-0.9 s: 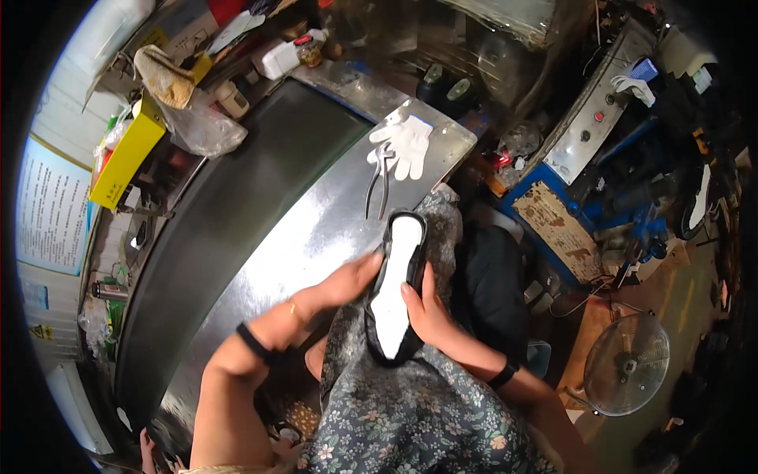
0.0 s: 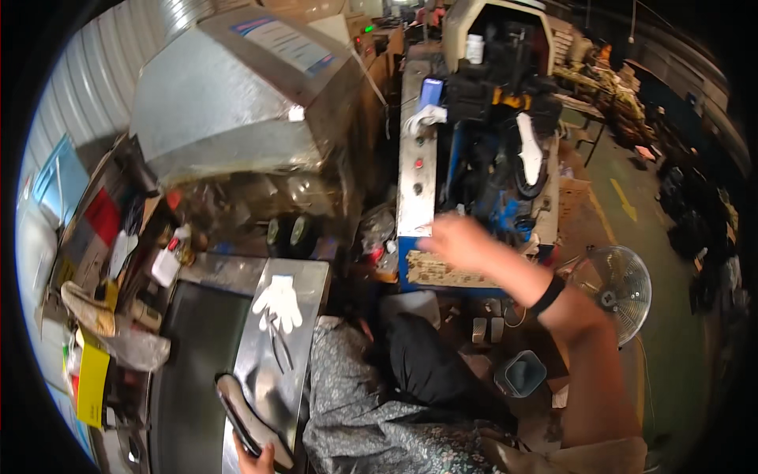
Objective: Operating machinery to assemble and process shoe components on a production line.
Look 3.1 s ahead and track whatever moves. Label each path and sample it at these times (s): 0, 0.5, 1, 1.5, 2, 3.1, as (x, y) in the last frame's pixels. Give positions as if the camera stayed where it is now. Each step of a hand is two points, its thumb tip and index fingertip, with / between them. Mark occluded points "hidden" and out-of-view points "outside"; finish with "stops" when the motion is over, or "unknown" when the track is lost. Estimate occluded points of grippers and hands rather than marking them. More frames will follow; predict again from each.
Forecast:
black shoe on a last with white insole: (529, 155) (503, 161) (356, 415) (353, 415) (319, 425) (248, 234)
left hand: (270, 446)/(246, 430) (327, 415)/(318, 400) (303, 379)/(320, 379) (305, 382)/(317, 380) (273, 423)/(288, 423) (227, 358)/(203, 342)
right hand: (424, 246)/(423, 233) (502, 209)/(519, 173) (377, 404)/(364, 381) (329, 393)/(316, 375) (383, 382)/(373, 366) (382, 375)/(378, 367)

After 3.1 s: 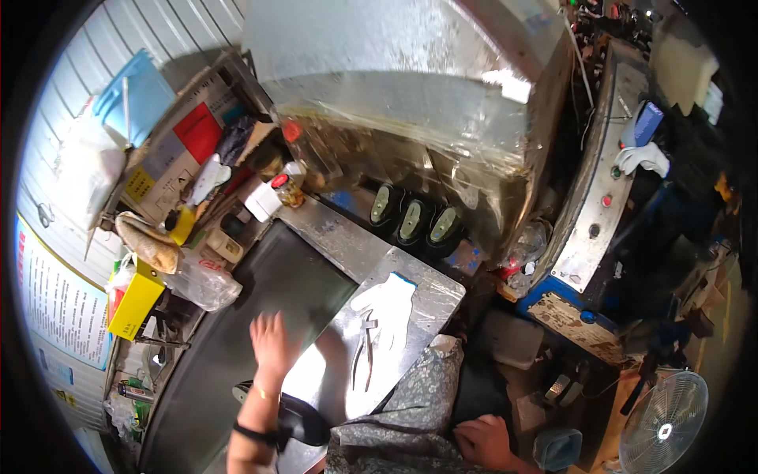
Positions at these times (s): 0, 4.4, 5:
right hand: (458, 439)/(460, 429) (725, 223)/(733, 200) (727, 221)/(733, 195)

